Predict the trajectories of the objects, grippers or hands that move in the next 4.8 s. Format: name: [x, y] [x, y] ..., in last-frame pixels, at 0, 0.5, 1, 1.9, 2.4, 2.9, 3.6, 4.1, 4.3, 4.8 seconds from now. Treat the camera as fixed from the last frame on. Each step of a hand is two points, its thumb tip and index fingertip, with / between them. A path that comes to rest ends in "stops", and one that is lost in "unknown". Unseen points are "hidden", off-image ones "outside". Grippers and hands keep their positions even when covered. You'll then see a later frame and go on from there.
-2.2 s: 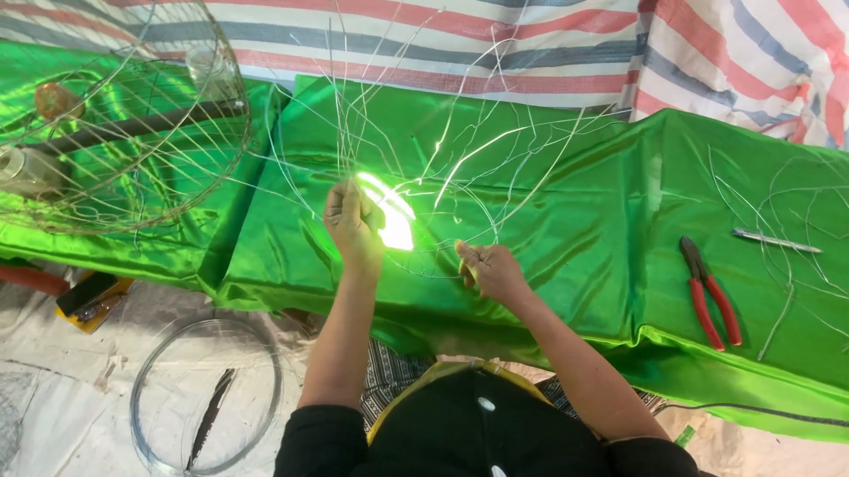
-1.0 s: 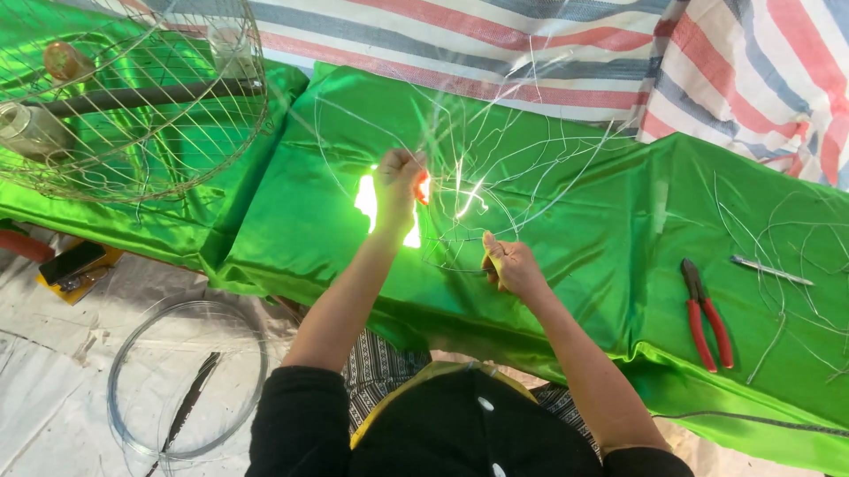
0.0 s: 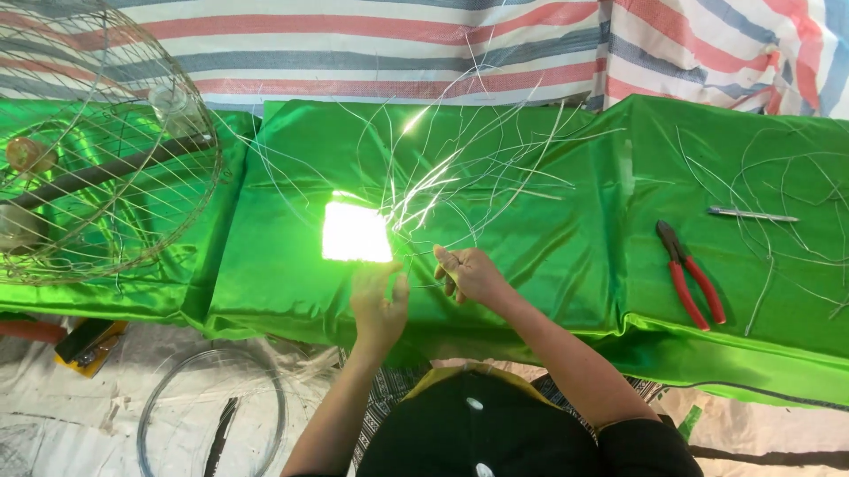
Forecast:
silver wire frame with loose spokes: [424, 216] [414, 223] [409, 221] [411, 227] [411, 231] [415, 226] [414, 234] [408, 237] [407, 241] [405, 246]
small brown-handled wire tool: [450, 277] [442, 282] [445, 281] [444, 289] [447, 290] [433, 305] [461, 298] [490, 291] [493, 291] [490, 303]
left hand: [403, 277]/[402, 266] [399, 307]/[394, 288] [410, 320]/[403, 292] [398, 311]/[395, 287] [398, 300]/[385, 283] [427, 295]/[412, 272] [393, 289]/[387, 287] [390, 302]/[384, 294] [392, 311]/[382, 307] [437, 315]/[434, 309]
right hand: [437, 249]/[438, 278] [432, 250]/[429, 274] [440, 245]/[427, 275] [439, 253]/[428, 273] [419, 303]/[432, 285] [435, 311]/[430, 282] [449, 320]/[454, 288] [480, 288]/[471, 264] [474, 293]/[470, 262] [469, 304]/[471, 263]

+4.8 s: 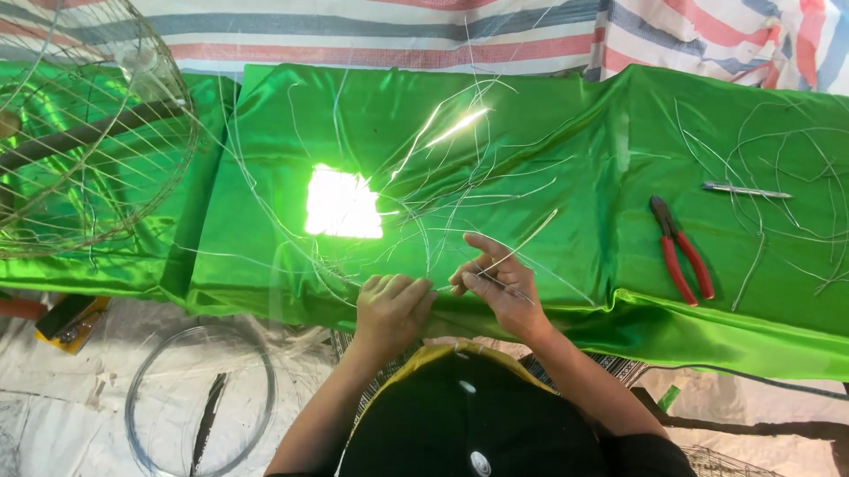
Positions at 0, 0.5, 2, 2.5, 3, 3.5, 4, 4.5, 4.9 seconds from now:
silver wire frame with loose spokes: [398, 219] [392, 217] [385, 217] [389, 214] [395, 201] [408, 200] [411, 200] [413, 190] [416, 189]
small brown-handled wire tool: [486, 277] hidden hidden hidden hidden hidden [459, 188] [467, 188] [482, 178]
left hand: [431, 290]/[429, 284] [425, 300]/[419, 304] [423, 305]/[418, 308] [428, 300]/[423, 255] [408, 285]/[415, 227] [431, 280]/[442, 238] [424, 279]/[430, 234] [421, 265]/[422, 253] [417, 261]/[418, 255]
right hand: [465, 278]/[467, 236] [506, 266]/[514, 214] [473, 261]/[442, 255] [472, 223]/[438, 212] [448, 168]/[441, 162] [455, 192]/[451, 187] [447, 192]/[447, 179] [456, 196]/[454, 166] [470, 187]/[486, 157]

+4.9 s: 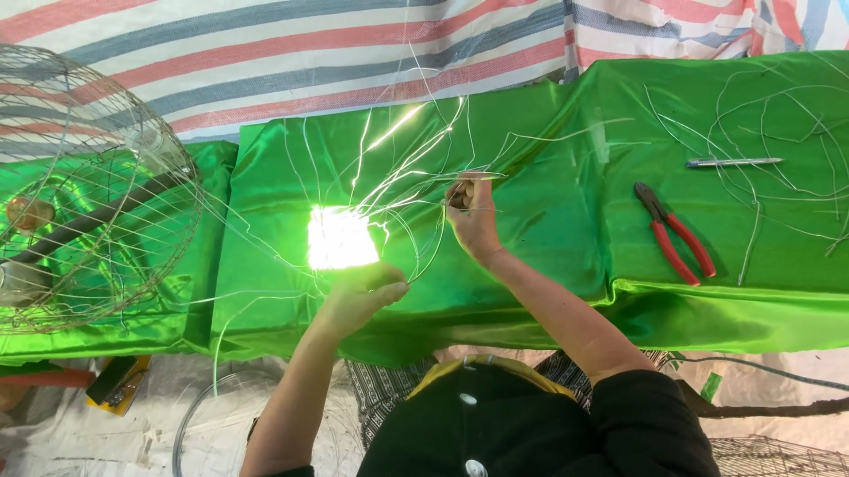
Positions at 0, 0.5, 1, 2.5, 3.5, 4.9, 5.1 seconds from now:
small brown-handled wire tool: [459, 196] [472, 182] [469, 189] [458, 229] [428, 267] [411, 269] [413, 267]
left hand: [403, 285]/[406, 279] [404, 284]/[405, 282] [398, 282]/[396, 290] [448, 251]/[452, 225] [448, 255]/[440, 213] [429, 234]/[428, 272] [436, 235]/[437, 268]
right hand: [449, 207]/[459, 177] [455, 188]/[489, 164] [457, 189]/[466, 160] [457, 238]/[448, 164] [441, 230]/[443, 183] [490, 145]/[505, 140] [455, 210]/[458, 190]

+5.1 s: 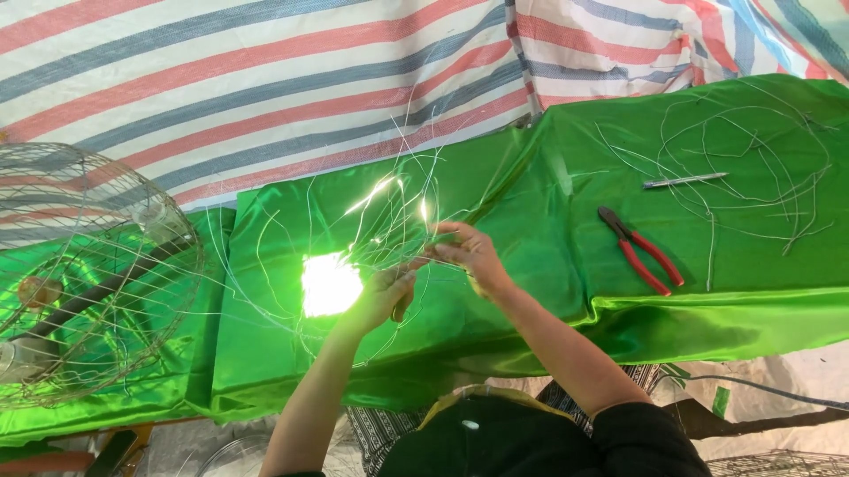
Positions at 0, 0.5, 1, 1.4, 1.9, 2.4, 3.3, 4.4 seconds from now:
silver wire frame with loose spokes: [379, 257] [377, 256] [377, 257] [377, 257] [372, 261] [372, 260] [372, 268] [350, 279]
small brown-handled wire tool: [399, 305] [398, 303] [401, 307] [441, 250] [447, 241] [449, 239] [471, 233] [468, 263]
left hand: [418, 273]/[422, 304] [411, 272]/[416, 307] [412, 282]/[422, 296] [417, 291]/[418, 307] [419, 297]/[410, 320] [420, 309]/[416, 325] [398, 325]/[401, 338] [395, 285]/[382, 241]
right hand: [435, 248]/[436, 230] [440, 246]/[431, 213] [429, 264]/[419, 236] [425, 259]/[415, 241] [435, 237]/[431, 226] [441, 228]/[440, 227] [473, 191]/[458, 216] [465, 231]/[443, 254]

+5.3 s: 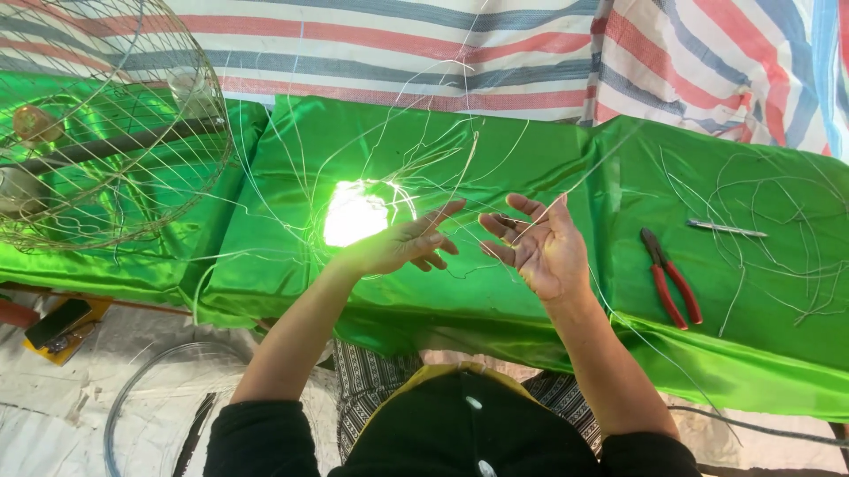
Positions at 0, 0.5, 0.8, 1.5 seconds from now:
small brown-handled wire tool: [507, 224] [508, 240] [510, 252] [513, 284]
left hand: [443, 235]/[460, 205] [440, 242]/[459, 212] [432, 262]/[445, 219] [429, 254]/[438, 201]
right hand: [563, 196]/[511, 201] [541, 246]/[501, 261] [491, 276]/[483, 270] [483, 284]/[460, 267]

